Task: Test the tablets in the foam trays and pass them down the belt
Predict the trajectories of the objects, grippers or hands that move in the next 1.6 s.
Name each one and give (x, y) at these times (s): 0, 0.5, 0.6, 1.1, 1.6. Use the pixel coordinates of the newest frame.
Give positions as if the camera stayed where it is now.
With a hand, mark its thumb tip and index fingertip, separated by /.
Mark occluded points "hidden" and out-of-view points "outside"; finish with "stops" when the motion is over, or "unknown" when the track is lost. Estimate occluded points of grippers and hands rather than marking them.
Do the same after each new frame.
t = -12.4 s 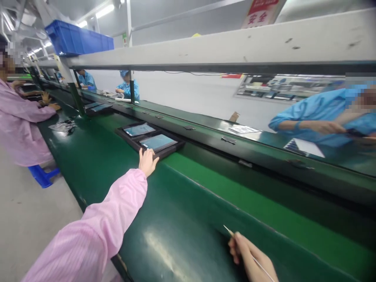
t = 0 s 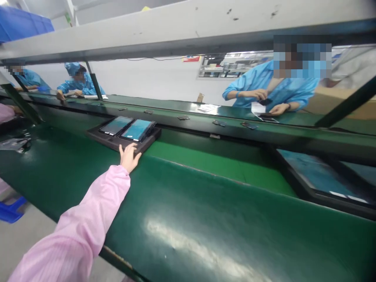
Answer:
black foam tray with two tablets: (126, 133) (166, 185) (174, 206) (219, 274) (221, 278)
left hand: (140, 154)/(138, 152) outside/(240, 274) outside (153, 224)/(148, 200) (148, 247)/(138, 217)

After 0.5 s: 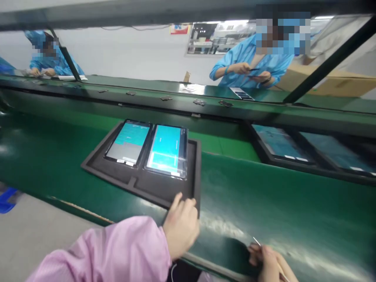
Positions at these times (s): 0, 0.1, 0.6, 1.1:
black foam tray with two tablets: (147, 161) (155, 177) (180, 215) (184, 219)
white cable with metal plug: hidden hidden outside (260, 277)
left hand: (201, 221)/(201, 216) (229, 270)/(224, 256) (132, 190)/(129, 173) (129, 208)/(121, 187)

